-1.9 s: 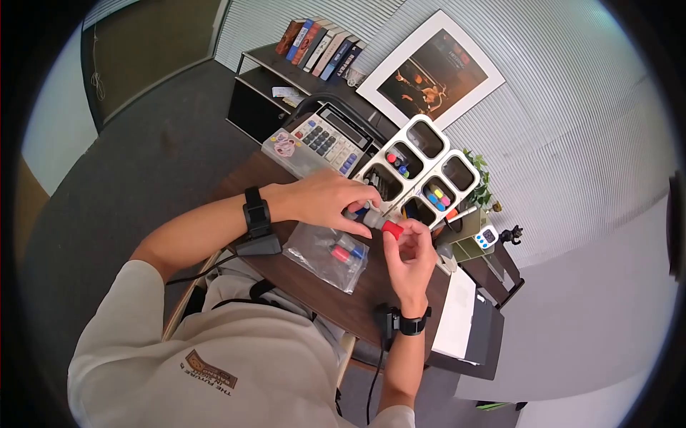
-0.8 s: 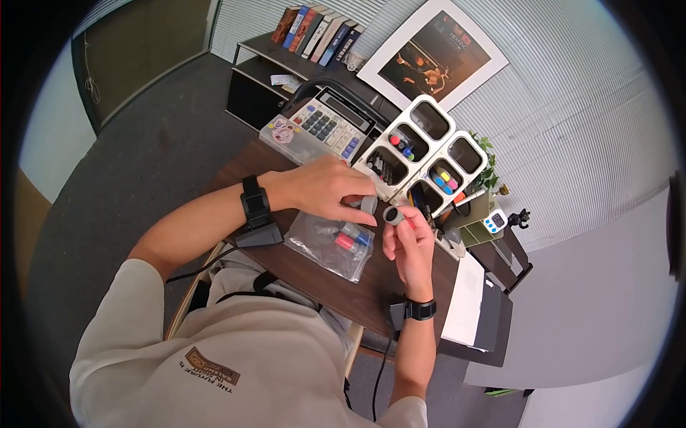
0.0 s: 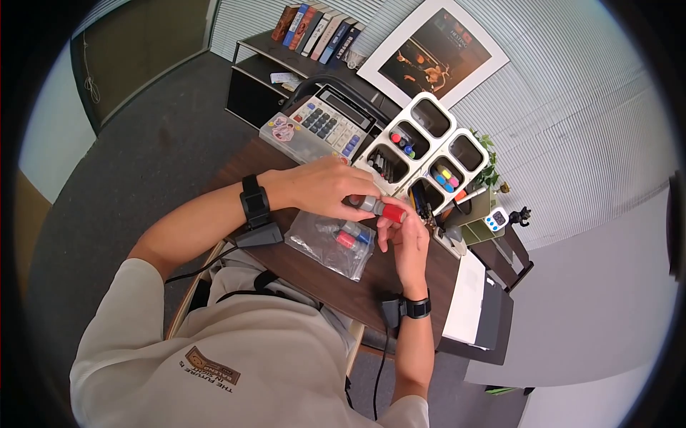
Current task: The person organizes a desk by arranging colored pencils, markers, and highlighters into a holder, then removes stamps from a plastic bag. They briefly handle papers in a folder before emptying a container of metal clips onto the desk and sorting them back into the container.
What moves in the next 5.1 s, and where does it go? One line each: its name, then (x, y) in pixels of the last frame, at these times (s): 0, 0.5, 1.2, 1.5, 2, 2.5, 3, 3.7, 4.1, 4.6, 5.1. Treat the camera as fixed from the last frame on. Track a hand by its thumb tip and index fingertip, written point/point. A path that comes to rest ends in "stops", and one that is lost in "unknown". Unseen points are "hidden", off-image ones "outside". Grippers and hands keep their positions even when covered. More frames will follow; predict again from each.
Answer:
red and grey stamp: (387, 211) (382, 212) (396, 211) (394, 208) (390, 208) (387, 211) (397, 247) (379, 262) (368, 254) (359, 258) (353, 253)
grey cap of red stamp: (369, 204) (367, 208) (372, 201) (373, 203) (371, 203) (372, 206) (387, 254) (368, 264) hidden hidden hidden
left hand: (367, 218)/(373, 199) (366, 218)/(374, 202) (368, 221)/(383, 194) (366, 225)/(381, 196) (364, 224)/(371, 197) (364, 225)/(368, 199) (358, 227)/(352, 213) (346, 245)/(347, 217) (344, 244)/(344, 216) (331, 246)/(345, 220) (335, 240)/(343, 218)
right hand: (401, 214)/(383, 202) (403, 214)/(381, 201) (396, 213)/(391, 201) (395, 212)/(390, 199) (390, 215)/(385, 201) (383, 218)/(382, 203) (398, 240)/(392, 238) (382, 265)/(375, 254) (374, 257)/(374, 248) (367, 264)/(371, 258) (367, 258)/(373, 255)

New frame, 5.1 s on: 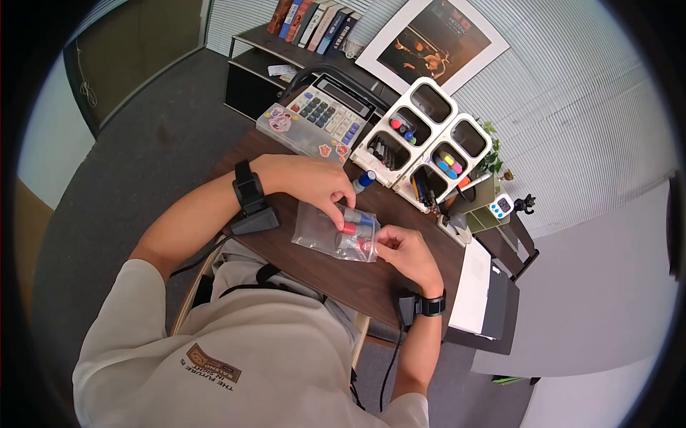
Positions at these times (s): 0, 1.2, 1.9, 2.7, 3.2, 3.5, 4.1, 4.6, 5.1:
blue and grey stamp: (363, 181) (365, 181) (383, 200) (391, 219) (442, 214) (427, 214) (391, 217) (385, 219) (394, 218)
grey cap of blue stamp: (357, 186) (358, 188) (379, 208) (376, 212) (372, 184) (374, 195) (375, 210) (371, 214) (377, 215)
left hand: (336, 230)/(344, 208) (364, 185)/(374, 172) (375, 205)/(389, 192) (370, 230)/(373, 207) (371, 201)/(373, 184) (371, 211)/(379, 190) (362, 227)/(370, 202) (358, 232)/(362, 207) (366, 233)/(367, 209)
right hand: (369, 248)/(376, 245) (388, 242)/(384, 230) (382, 225)/(390, 201) (381, 226)/(386, 209) (453, 217)/(441, 211) (437, 219)/(428, 204) (383, 222)/(385, 207) (377, 225)/(379, 212) (383, 228)/(387, 210)

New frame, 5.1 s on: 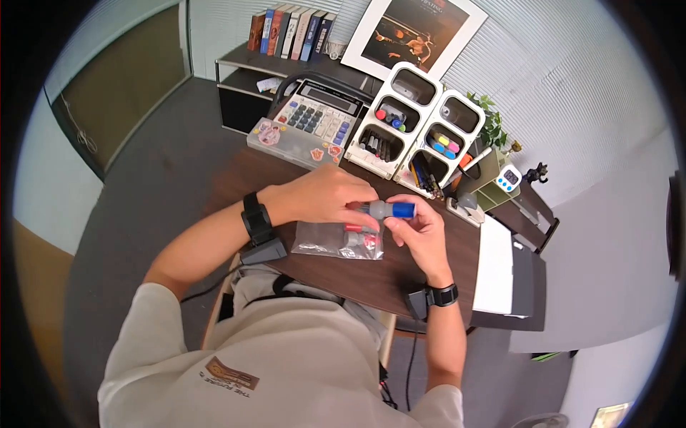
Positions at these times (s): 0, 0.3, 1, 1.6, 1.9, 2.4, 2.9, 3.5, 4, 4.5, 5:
clear plastic zip bag: (338, 238) (347, 241) (353, 238) (351, 239) (351, 239) (350, 239) (350, 239) (353, 238) (349, 235) (350, 234) (349, 241)
red and grey stamp: (363, 241) (363, 241) (363, 241) (363, 241) (363, 241) (363, 241) (363, 241) (364, 238) (360, 237) (365, 232) (367, 225)
blue and grey stamp: (393, 210) (422, 210) (395, 223) (391, 249) (392, 250) (390, 254) (384, 250) (370, 253) (367, 250) (366, 247) (376, 237)
grey cap of blue stamp: (376, 210) (412, 219) hidden hidden hidden hidden hidden hidden hidden hidden hidden
left hand: (368, 230)/(366, 205) (359, 241)/(377, 214) (343, 254)/(377, 218) (345, 254)/(376, 218) (346, 253)/(376, 218) (344, 252)/(375, 218) (346, 253)/(376, 216) (349, 253)/(375, 214) (342, 247)/(369, 213) (347, 243)/(369, 208) (356, 242)/(384, 201)
right hand: (384, 222)/(386, 203) (426, 196)/(413, 191) (407, 228)/(396, 226) (400, 252)/(385, 241) (403, 248)/(386, 240) (399, 254)/(385, 249) (396, 246)/(388, 255) (387, 255)/(378, 246) (387, 254)/(379, 250) (384, 246)/(383, 250) (388, 227)/(380, 222)

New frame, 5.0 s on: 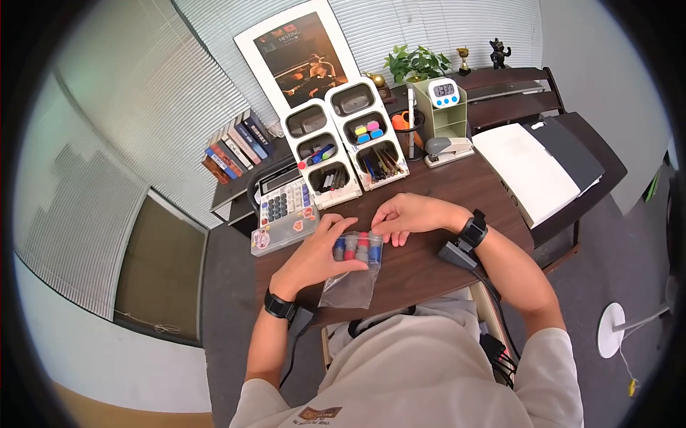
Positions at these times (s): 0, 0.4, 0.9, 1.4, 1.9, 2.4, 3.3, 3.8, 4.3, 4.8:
clear plastic zip bag: (353, 269) (354, 269) (366, 264) (369, 264) (370, 266) (372, 269) (371, 268) (374, 272) stops
blue and grey stamp: (375, 248) (372, 243) (375, 233) (376, 234) (376, 234) (378, 238) (377, 240) (377, 241) (377, 244) (378, 247)
left hand: (362, 264)/(355, 218) (345, 252)/(349, 230) (354, 259)/(353, 227) (367, 267)/(363, 216) (370, 274)/(368, 219) (368, 270)/(369, 223) (376, 265)/(370, 215) (379, 264)/(371, 214) (377, 267)/(372, 214) (375, 269)/(373, 220)
right hand: (376, 234)/(374, 233) (377, 243)/(369, 229) (374, 227)/(370, 223) (381, 218)/(386, 220) (384, 227)/(389, 233) (385, 229)/(392, 234) (385, 229)/(389, 234) (384, 234)/(388, 238) stops

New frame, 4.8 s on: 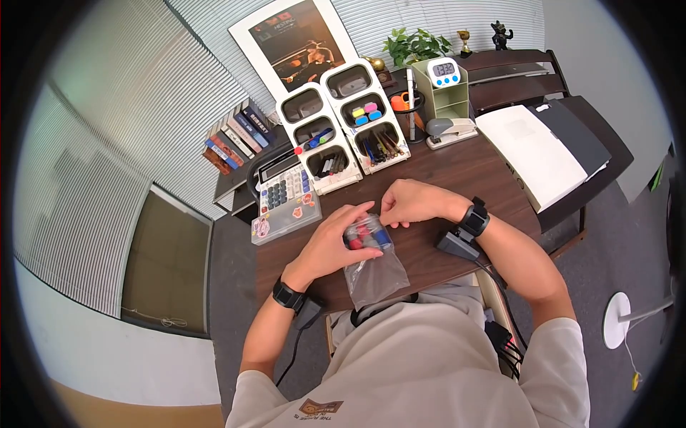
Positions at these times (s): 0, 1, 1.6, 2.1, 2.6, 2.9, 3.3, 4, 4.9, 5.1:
clear plastic zip bag: (374, 261) (358, 258) (366, 258) (367, 260) (367, 253) (370, 252) (379, 255) (390, 254) (383, 244) (381, 243)
red and grey stamp: (366, 235) (365, 236) (368, 235) (368, 238) (369, 236) (373, 235) (377, 235) (381, 238) (377, 228) (378, 228)
blue and grey stamp: (379, 232) (378, 239) (381, 235) (381, 238) (381, 236) (386, 234) (390, 233) (393, 232) (390, 225) (391, 225)
left hand: (377, 255)/(373, 204) (361, 250)/(355, 198) (364, 255)/(363, 207) (371, 257)/(372, 204) (348, 227)/(347, 196) (351, 229)/(347, 219) (354, 242)/(343, 227) (357, 252)/(350, 239) (375, 281)/(365, 224) (379, 282)/(368, 244)
right hand: (385, 223)/(392, 225) (381, 220)/(382, 221) (378, 215)/(384, 221) (378, 216)/(383, 222) (376, 208)/(378, 211) (376, 208)/(380, 211) (376, 215)/(385, 218) (376, 211)/(382, 216) (380, 204)/(390, 206) (379, 205)/(390, 206)

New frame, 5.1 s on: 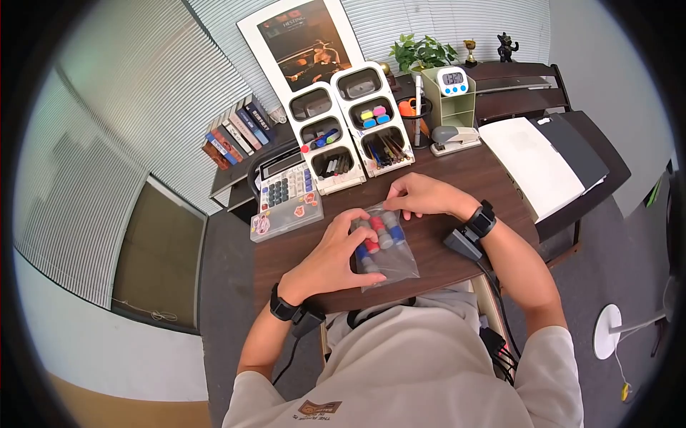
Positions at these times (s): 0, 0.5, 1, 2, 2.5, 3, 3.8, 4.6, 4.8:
clear plastic zip bag: (384, 245) (379, 246) (377, 246) (358, 224) (358, 213) (354, 215) (356, 212) (357, 217) (344, 208)
red and grey stamp: (381, 230) (379, 229) (373, 231) (366, 233) (371, 223) (367, 225) (369, 223) (368, 225) (356, 216)
blue and grey stamp: (394, 228) (393, 228) (387, 227) (378, 225) (385, 219) (381, 223) (382, 219) (383, 227) (375, 221)
left hand: (381, 284)/(371, 246) (372, 276)/(371, 212) (355, 231)/(349, 200) (337, 203)/(355, 205) (349, 213)/(361, 212) (346, 215)/(354, 212) (360, 232)/(361, 213) (340, 216)/(347, 212) (325, 202)/(341, 199)
right hand: (383, 207)/(393, 209) (385, 208)/(390, 211) (380, 205)/(384, 209) (373, 185)/(370, 183) (373, 198)/(372, 195) (371, 217)/(367, 204) (376, 212)/(373, 207) (370, 208)/(367, 202) (366, 218)/(382, 213)

